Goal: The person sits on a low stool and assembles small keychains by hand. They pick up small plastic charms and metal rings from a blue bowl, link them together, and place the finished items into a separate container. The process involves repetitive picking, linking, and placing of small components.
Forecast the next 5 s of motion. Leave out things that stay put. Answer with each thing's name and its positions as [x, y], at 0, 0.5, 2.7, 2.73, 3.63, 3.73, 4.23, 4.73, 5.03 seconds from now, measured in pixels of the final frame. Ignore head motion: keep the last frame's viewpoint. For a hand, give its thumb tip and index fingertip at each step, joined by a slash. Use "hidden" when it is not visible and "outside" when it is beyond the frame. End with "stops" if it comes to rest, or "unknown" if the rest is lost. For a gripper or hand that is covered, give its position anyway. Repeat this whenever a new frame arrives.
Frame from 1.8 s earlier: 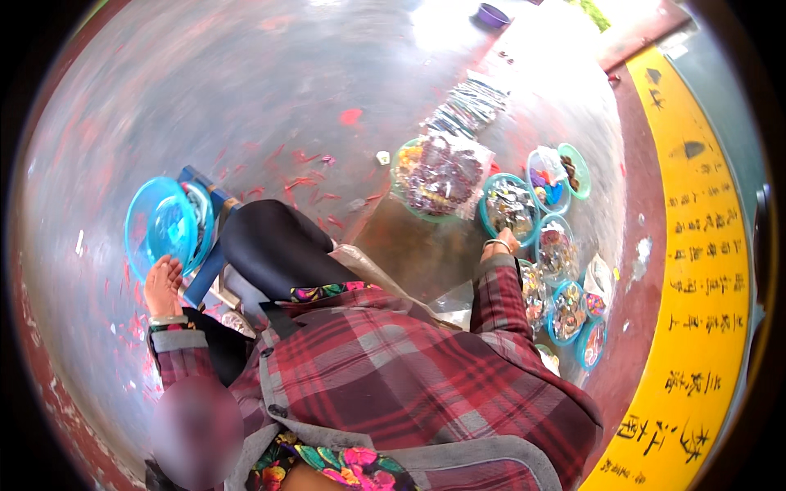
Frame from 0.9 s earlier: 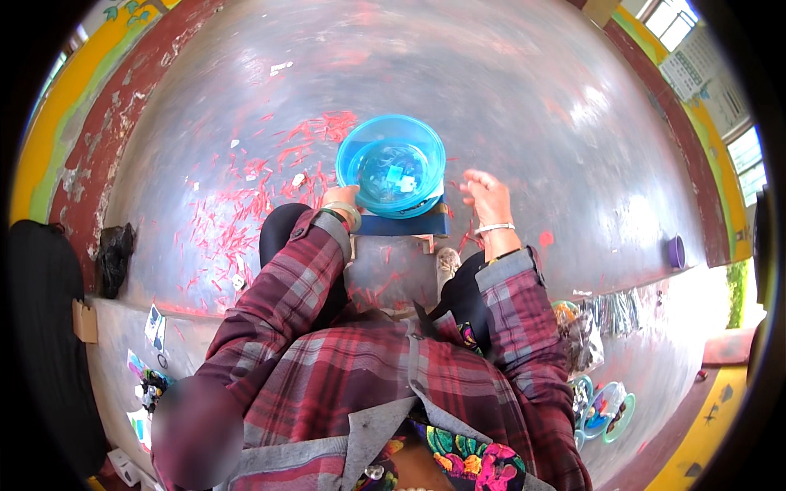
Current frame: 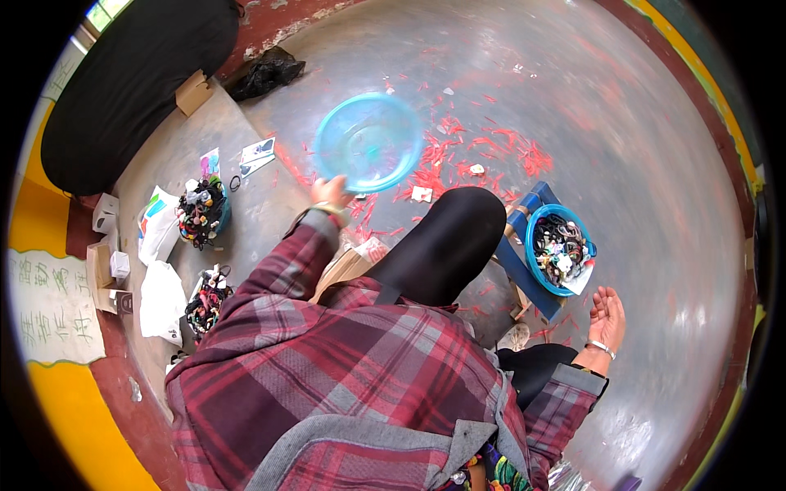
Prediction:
empty translucent blue basin: [368, 142] [273, 218] [431, 188] stops
small blue folding stool: [526, 258] [526, 258] [524, 264] [524, 265] [549, 261] stops
left hand: [348, 181]/[343, 177] [269, 246]/[268, 246] [483, 253]/[483, 245] [482, 253]/[482, 245] [560, 215]/[562, 219] [561, 218]/[564, 222] [562, 227]/[565, 233] stops
right hand: [613, 296]/[610, 289] [612, 293]/[609, 285] [593, 291]/[590, 291] [591, 290]/[588, 291] [566, 295]/[568, 294] [569, 295]/[569, 295] stops

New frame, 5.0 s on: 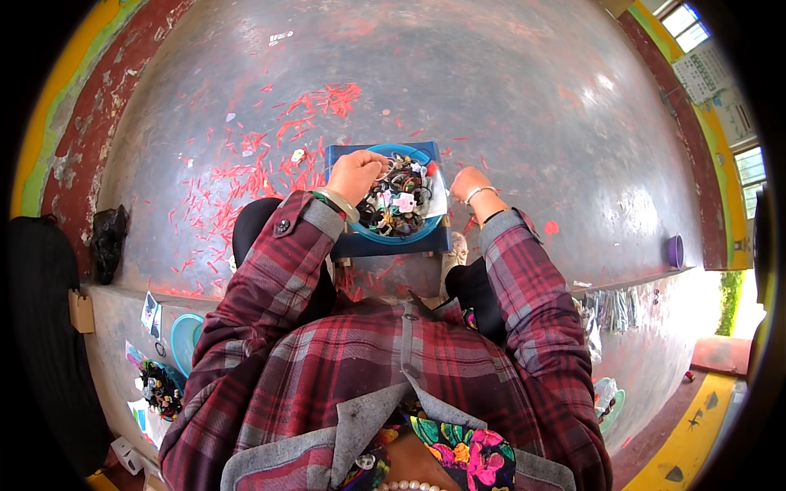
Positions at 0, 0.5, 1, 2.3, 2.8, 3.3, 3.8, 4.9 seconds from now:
small clear plastic bag: hidden [443, 159] [412, 174] stops
left hand: [377, 163]/[386, 163] [402, 158]/[404, 165] [396, 165]/[403, 168] [399, 170]/[400, 176] [401, 171]/[405, 176] [401, 171]/[406, 173] [400, 170]/[402, 173] [404, 174]/[408, 178]
right hand: [456, 188]/[459, 188] [460, 157]/[458, 159] [423, 177]/[419, 177] [415, 180]/[411, 181] [418, 181]/[416, 183] [418, 182]/[419, 182] [412, 185]/[409, 183] [419, 178]/[420, 176]

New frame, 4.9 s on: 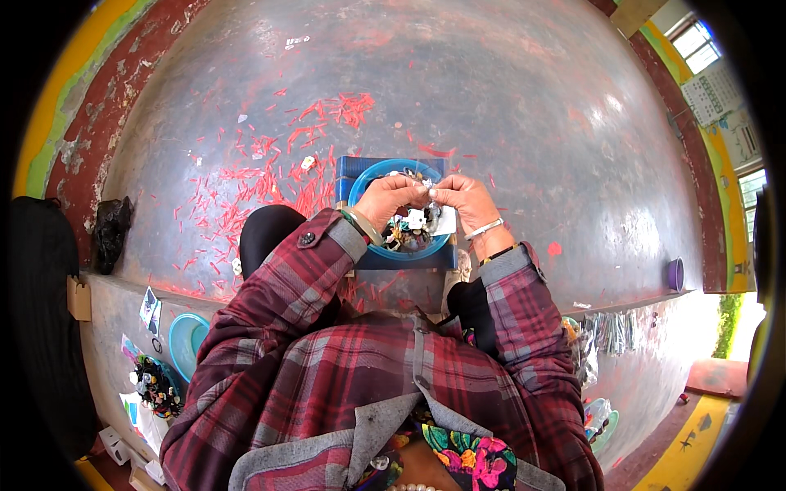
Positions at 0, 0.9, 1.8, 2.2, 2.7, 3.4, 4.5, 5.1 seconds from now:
small clear plastic bag: [425, 185] [419, 170] [415, 179] [403, 178] [419, 192] stops
left hand: [420, 187]/[423, 192] [418, 185]/[416, 190] [417, 182]/[417, 186] [403, 187]/[410, 186] [413, 186]/[418, 190] [412, 182]/[412, 188] [418, 202]/[413, 200] [418, 199]/[417, 196]
right hand: [434, 193]/[435, 191] [432, 194]/[430, 191] [426, 195]/[433, 197] [416, 199]/[425, 195] [432, 196]/[430, 195] [438, 184]/[439, 179] [429, 202]/[429, 196] [438, 191]/[435, 191]

